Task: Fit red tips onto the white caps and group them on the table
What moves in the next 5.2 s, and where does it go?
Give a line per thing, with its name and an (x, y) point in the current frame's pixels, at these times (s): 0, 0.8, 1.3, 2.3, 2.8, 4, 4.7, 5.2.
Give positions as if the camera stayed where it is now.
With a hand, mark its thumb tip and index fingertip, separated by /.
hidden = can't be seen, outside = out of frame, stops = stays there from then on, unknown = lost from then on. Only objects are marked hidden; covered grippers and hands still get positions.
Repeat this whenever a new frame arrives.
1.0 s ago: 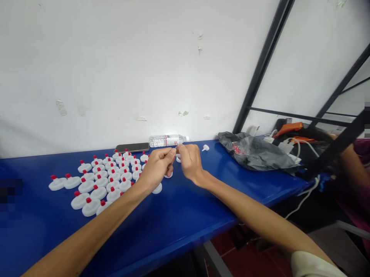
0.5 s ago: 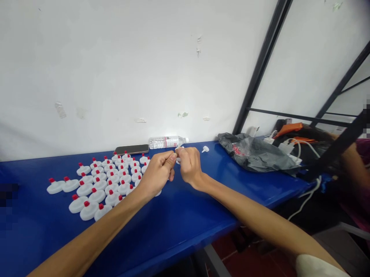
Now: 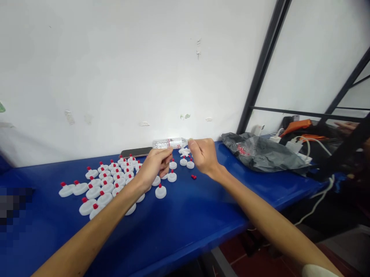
white spout cap: hidden (183, 156) (185, 161) (186, 164) (180, 153) (175, 150) (175, 152) (178, 148)
left hand: (175, 146)/(166, 163) (183, 157)/(182, 170) (170, 164)/(179, 169) (185, 164)/(179, 180) (174, 148)/(167, 168) (166, 146)/(158, 165) (166, 146)/(164, 159) (168, 148)/(170, 151)
right hand: (190, 140)/(199, 155) (185, 149)/(191, 163) (183, 153)/(193, 161) (184, 164)/(191, 166) (174, 160)/(177, 149) (167, 161)/(173, 147) (167, 160)/(172, 147) (169, 158)/(176, 145)

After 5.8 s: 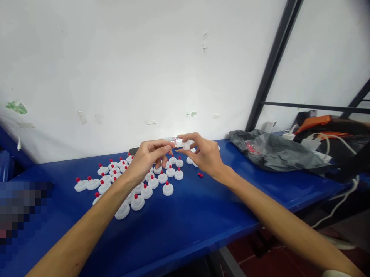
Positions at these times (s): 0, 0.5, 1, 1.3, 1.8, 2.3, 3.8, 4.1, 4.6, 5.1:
white spout cap: (186, 145) (186, 145) (185, 147) (184, 147) (184, 147) (184, 150) (181, 150) stops
left hand: (173, 147)/(178, 147) (171, 145)/(177, 146) (168, 144)/(178, 145) (172, 144)/(178, 144) (176, 145)/(175, 145) (174, 147)/(176, 152) (176, 143)/(178, 150) (175, 144)/(174, 159) (174, 145)/(166, 161) (173, 147)/(168, 162)
right hand: (178, 151)/(181, 141) (178, 150)/(181, 142) (176, 154)/(180, 144) (175, 155)/(180, 143) (175, 155)/(181, 144) (176, 157)/(182, 146) (170, 157)/(178, 148) (173, 156)/(179, 141) (171, 159)/(181, 151) (172, 151)/(183, 151)

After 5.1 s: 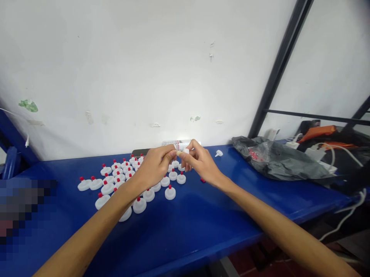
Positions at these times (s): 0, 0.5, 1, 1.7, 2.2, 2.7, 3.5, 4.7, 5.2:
white spout cap: (184, 153) (185, 150) (185, 150) (183, 158) (184, 155) (188, 153) (196, 167) (195, 172) (195, 181)
small red tip: hidden hidden hidden (176, 158) (176, 155) (179, 153) (191, 173) (195, 176) (195, 175)
left hand: (179, 150)/(173, 165) (177, 150)/(172, 165) (180, 153)/(176, 167) (179, 149)/(172, 169) (178, 150)/(169, 168) (172, 145)/(169, 162) (177, 154)/(175, 166) (181, 159)/(177, 171) (181, 159)/(180, 166)
right hand: (178, 155)/(188, 155) (184, 146)/(189, 156) (180, 152)/(188, 155) (175, 164)/(184, 157) (177, 161)/(179, 152) (181, 155)/(181, 149) (192, 179)/(191, 168) (192, 171)/(190, 170) (202, 148)/(200, 150)

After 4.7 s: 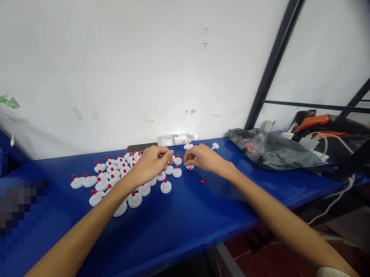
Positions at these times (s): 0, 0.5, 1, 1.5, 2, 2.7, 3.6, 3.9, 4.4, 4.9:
white spout cap: (190, 165) (189, 175) stops
white spout cap: (215, 145) (213, 145) (213, 144) hidden hidden (186, 154) (185, 159) (185, 160) (187, 159) (184, 171)
small red tip: (203, 182) (203, 182) (203, 182) (203, 182) (194, 171) (180, 157) (180, 158) (181, 159) (179, 168) (178, 177)
left hand: (175, 152)/(172, 165) (175, 153)/(174, 160) (201, 185)/(205, 175) (200, 183)/(203, 174) (202, 179)/(203, 178) (184, 157)/(184, 156) (178, 161)/(178, 167) (176, 160)/(177, 168) (181, 156)/(179, 165) (178, 179)/(170, 183)
right hand: (187, 165)/(185, 164) (197, 142)/(195, 144) (207, 147)/(208, 145) (199, 158)/(204, 155) (197, 153)/(208, 155) (178, 142)/(189, 151) (181, 147)/(190, 157) (183, 148)/(192, 158) (196, 131)/(194, 140) (191, 140)/(189, 148)

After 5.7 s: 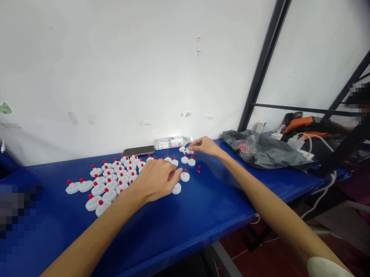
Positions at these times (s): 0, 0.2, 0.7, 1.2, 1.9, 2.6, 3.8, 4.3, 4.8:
white spout cap: (190, 148) (198, 143) (205, 140) (201, 145) (191, 156) (186, 160) (178, 150) stops
small red tip: (196, 155) (196, 155) (196, 155) (194, 154) (190, 153) (183, 152) (171, 150) stops
left hand: (180, 170)/(168, 183) (180, 166)/(167, 182) (181, 167)/(168, 183) (181, 168)/(168, 184) (179, 161)/(179, 153) (171, 154)/(173, 154) (171, 149)/(172, 154) (166, 154)/(167, 164) (166, 154)/(167, 162)
right hand: (189, 149)/(190, 148) (197, 146)/(198, 142) (203, 144)/(201, 142) (191, 155)/(192, 155) (180, 157)/(180, 160) (178, 159)/(172, 156) (171, 159)/(177, 147) (171, 164)/(174, 150) (172, 164)/(175, 150)

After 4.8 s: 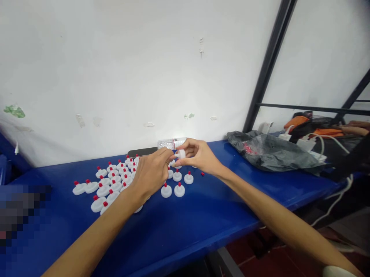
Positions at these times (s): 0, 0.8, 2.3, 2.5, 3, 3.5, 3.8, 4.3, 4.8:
white spout cap: (182, 154) (188, 160) stops
small red tip: (175, 153) (186, 153) (188, 156) (188, 156) (188, 156) (188, 156) (188, 156) hidden hidden
white spout cap: hidden hidden (191, 153) (196, 154) (210, 147) (208, 157) (207, 151) (192, 153) (187, 148)
small red tip: (203, 169) (203, 169) (203, 169) (203, 169) (203, 169) (202, 168) (198, 159) (188, 158) (176, 157)
left hand: (169, 155)/(170, 164) (173, 159)/(170, 162) (145, 137)/(183, 148) (134, 154)/(186, 161) (172, 182)/(201, 193) (188, 210)/(202, 220) (189, 188)/(199, 194) (183, 159)/(186, 162) (181, 159)/(178, 156)
right hand: (175, 166)/(178, 152) (184, 158)/(186, 157) (191, 157)/(186, 157) (197, 158)/(190, 157) (206, 148)/(203, 150) (204, 172)/(202, 169) (200, 163)/(199, 163) (181, 160)/(180, 160) (184, 149)/(181, 146)

